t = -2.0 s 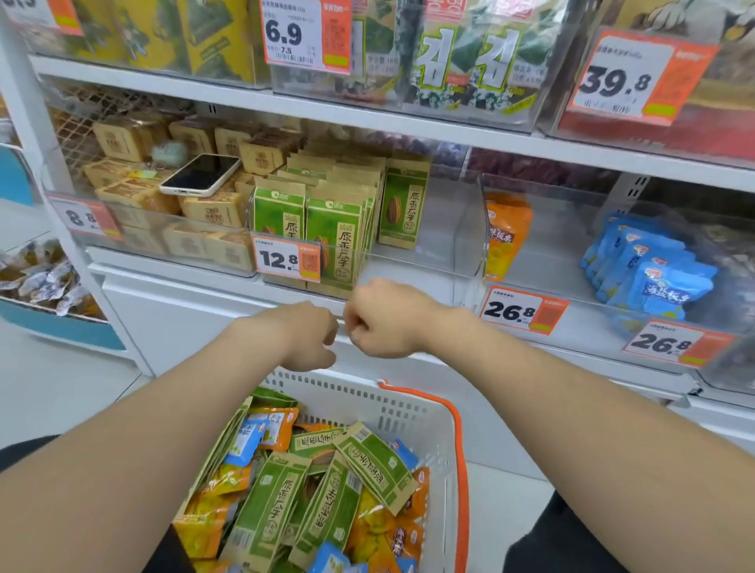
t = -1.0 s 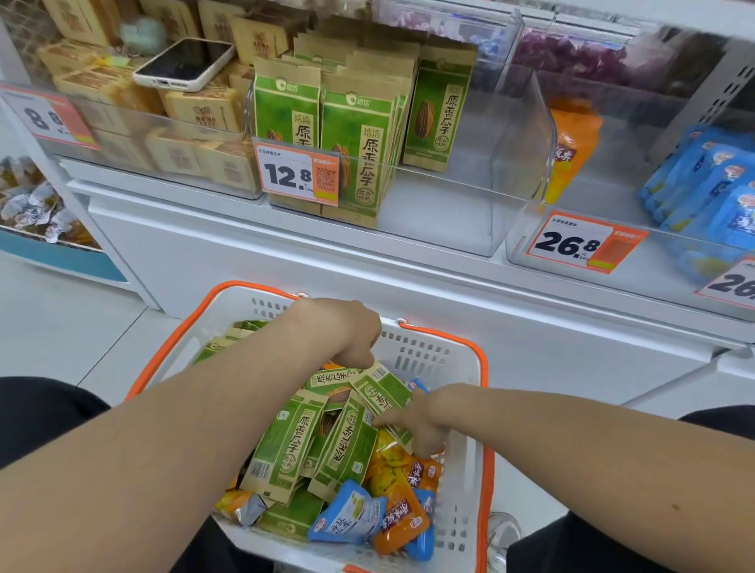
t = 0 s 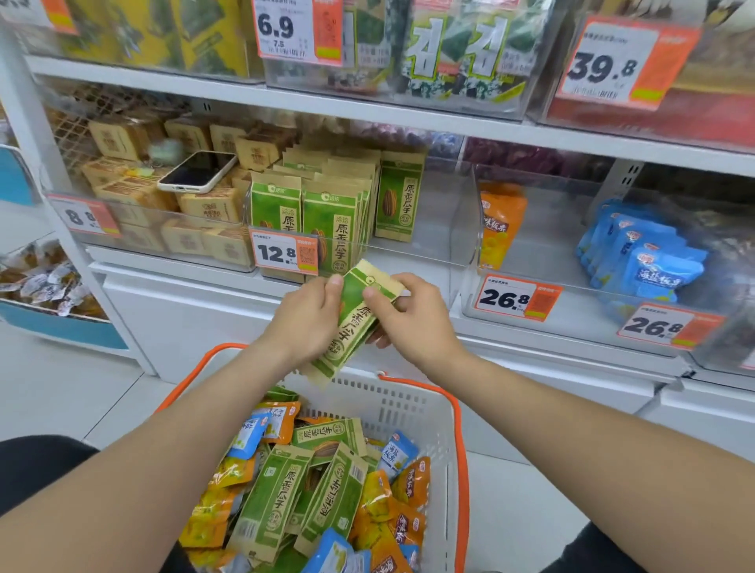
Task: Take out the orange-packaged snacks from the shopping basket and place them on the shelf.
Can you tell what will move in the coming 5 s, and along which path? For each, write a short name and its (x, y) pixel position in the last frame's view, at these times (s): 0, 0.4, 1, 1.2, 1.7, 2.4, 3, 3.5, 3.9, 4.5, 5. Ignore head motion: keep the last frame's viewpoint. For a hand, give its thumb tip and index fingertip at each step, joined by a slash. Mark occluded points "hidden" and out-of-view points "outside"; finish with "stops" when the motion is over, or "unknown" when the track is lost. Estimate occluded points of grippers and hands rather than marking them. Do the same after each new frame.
green sunflower seed packet: (352, 319) (366, 279) (408, 197) (405, 191) (394, 201) stops
blue snack pouch: (335, 556) (335, 556) (335, 556) (335, 556) (335, 556) (335, 556) (335, 556) (325, 557) (338, 427) (393, 304) (490, 238)
left hand: (338, 273)/(338, 302) (329, 229)/(345, 256) (360, 230)/(355, 207) (362, 240)/(345, 185) (361, 232)/(344, 183) (339, 253)/(333, 242) (312, 437)/(304, 430) (310, 427)/(313, 430) (323, 424)/(320, 382) (400, 321)/(405, 300) (487, 271)/(466, 242)
right hand: (369, 290)/(377, 295) (376, 249)/(380, 261) (428, 180)/(439, 175) (419, 193)/(439, 169) (407, 208)/(419, 193) (388, 217)/(377, 214) (364, 458)/(347, 460) (340, 510)/(347, 509) (364, 387)/(367, 404) (429, 249)/(410, 247) (462, 239)/(470, 208)

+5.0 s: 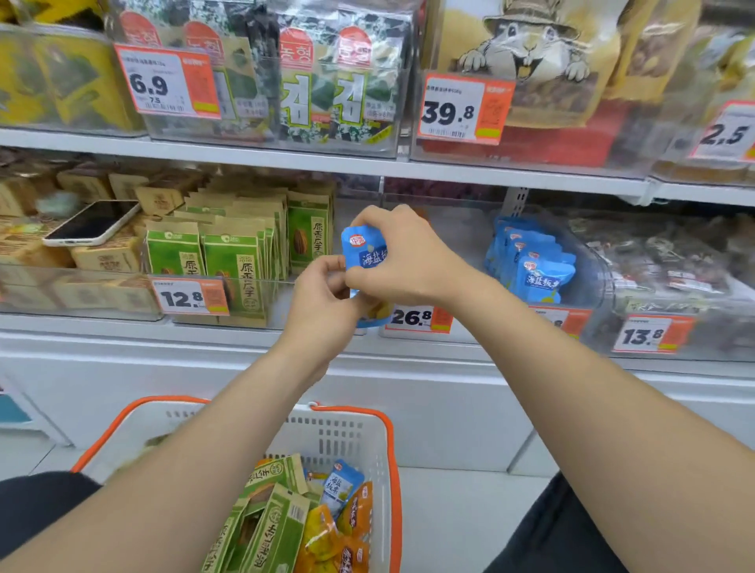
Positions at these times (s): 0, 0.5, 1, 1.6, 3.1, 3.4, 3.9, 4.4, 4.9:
blue snack pouch: (367, 266) (507, 267) (534, 274) (562, 293) stops
orange snack pouch: hidden hidden hidden hidden outside (305, 560) (310, 403) (341, 287) (397, 236)
left hand: (378, 295)/(359, 270) (463, 318)/(476, 282) (490, 334)/(510, 294) (422, 341)/(424, 332) (270, 494)/(286, 490) (258, 481)/(277, 471) (322, 421)/(316, 401) (349, 303)/(343, 289) (386, 255)/(385, 243)
right hand: (345, 269)/(353, 239) (514, 271)/(512, 246) (545, 287)/(551, 272) (476, 304)/(475, 291) outside (323, 534)/(286, 519) (325, 375)/(321, 396) (346, 269)/(362, 252) (399, 233)/(392, 232)

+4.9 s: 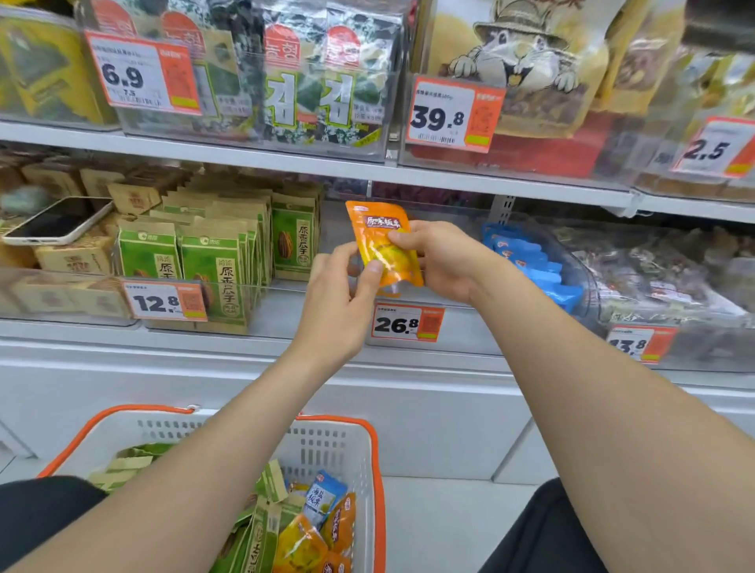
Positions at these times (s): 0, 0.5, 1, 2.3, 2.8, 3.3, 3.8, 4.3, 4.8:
orange snack pouch: (385, 242) (394, 267) (394, 266) (394, 248) stops
orange snack pouch: outside outside outside outside outside (315, 571) (313, 482) (339, 318) (378, 256)
left hand: (373, 262)/(372, 249) (380, 308)/(363, 269) (379, 300)/(366, 264) (295, 482)/(288, 479) (279, 498)/(277, 490) (277, 494)/(273, 491) (290, 496)/(298, 434) (353, 323)/(349, 313) (398, 265)/(376, 255)
right hand: (387, 239)/(380, 238) (390, 276)/(405, 266) (385, 286)/(400, 270) (335, 469)/(342, 465) outside/(356, 570) (326, 557)/(325, 554) (322, 448)/(300, 433) (308, 273)/(338, 289) (379, 242)/(377, 248)

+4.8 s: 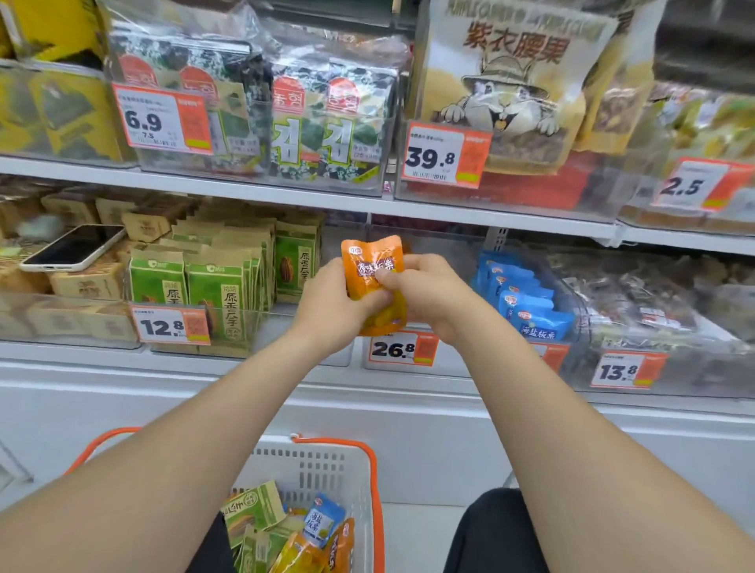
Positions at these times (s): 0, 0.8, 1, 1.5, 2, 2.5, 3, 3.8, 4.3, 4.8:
orange snack pouch: (375, 284) (390, 295) stops
orange snack pouch: (297, 558) (297, 558) (297, 558) (297, 558) (297, 558) (297, 558) (297, 558) outside (316, 570) (339, 412)
left hand: (394, 293)/(374, 283) (388, 315)/(369, 292) (387, 315)/(371, 291) (387, 315)/(370, 291) (387, 314)/(369, 289) (372, 325)/(356, 276) (343, 438)/(342, 440) (295, 565)/(318, 542) (322, 548)/(327, 524) (302, 408)/(316, 403)
right hand: (376, 271)/(374, 276) (393, 313)/(407, 303) (396, 309)/(411, 295) (387, 322)/(403, 313) (388, 322)/(406, 313) (407, 313)/(423, 311) (378, 432)/(373, 432) (365, 549)/(346, 535) (365, 521)/(344, 509) (360, 421)/(363, 410)

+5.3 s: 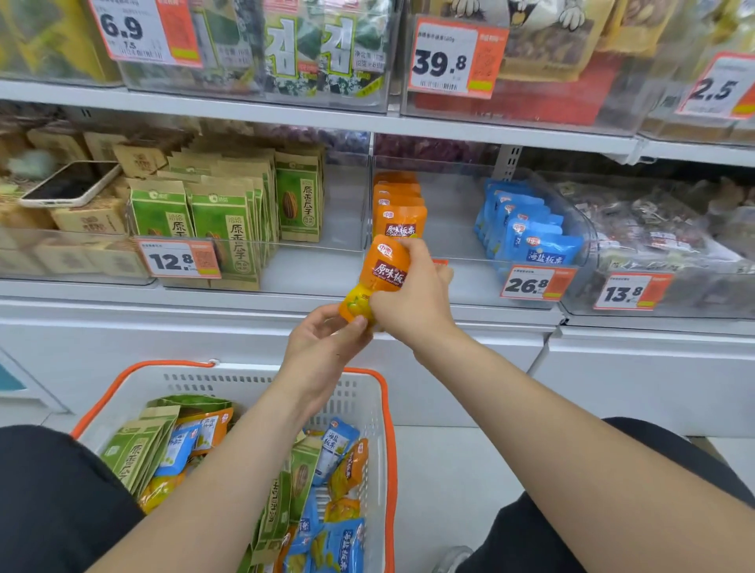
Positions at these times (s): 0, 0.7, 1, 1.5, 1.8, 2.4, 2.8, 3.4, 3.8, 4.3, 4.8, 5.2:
orange snack pouch: (376, 279) (411, 215) (409, 235) (392, 236) (393, 237) stops
blue snack pouch: (340, 547) (340, 547) (340, 547) (340, 547) (340, 547) (340, 547) (340, 547) (335, 548) (346, 463) (377, 355) (458, 260) (532, 212)
left hand: (364, 324)/(357, 311) (391, 254)/(374, 209) (399, 250)/(380, 231) (392, 261)/(379, 222) (382, 263)/(372, 220) (337, 425)/(334, 431) (335, 546)/(355, 515) (332, 513)/(345, 507) (348, 416)/(341, 429) (371, 319)/(375, 333) (450, 288)/(444, 249) (512, 229)/(508, 201)
right hand: (378, 300)/(394, 241) (412, 221)/(427, 185) (402, 249)/(419, 235) (393, 256)/(404, 243) (401, 247)/(412, 240) (373, 433)/(380, 436) (396, 482)/(377, 459) (388, 460)/(375, 447) (386, 408)/(394, 415) (386, 322)/(400, 345) (460, 220)/(451, 229) (559, 219)/(547, 196)

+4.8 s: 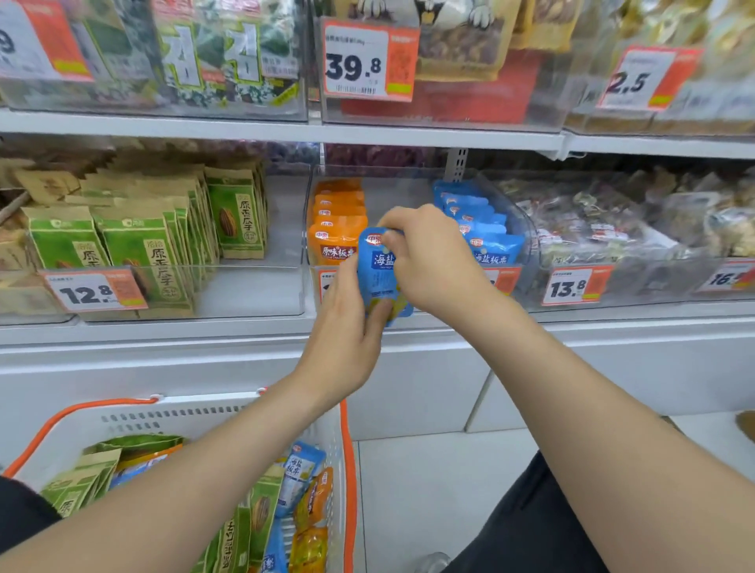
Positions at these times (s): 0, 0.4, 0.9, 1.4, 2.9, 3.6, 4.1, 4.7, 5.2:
blue snack pouch: (382, 272) (460, 215) (483, 241) (491, 237) (492, 238) (492, 238) (487, 239) stops
left hand: (388, 300)/(377, 259) (448, 233)/(439, 205) (454, 254)/(455, 253) (464, 251)/(472, 254) (466, 233)/(447, 233) (459, 258)/(471, 257) (451, 263)/(460, 261) (400, 257)/(418, 246) (293, 437)/(308, 432)
right hand: (390, 228)/(383, 238) (493, 219)/(482, 197) (512, 250)/(491, 228) (523, 241)/(495, 225) (521, 232)/(498, 219) (517, 248)/(510, 234) (508, 256)/(500, 219) (433, 270)/(432, 269) (350, 486)/(341, 489)

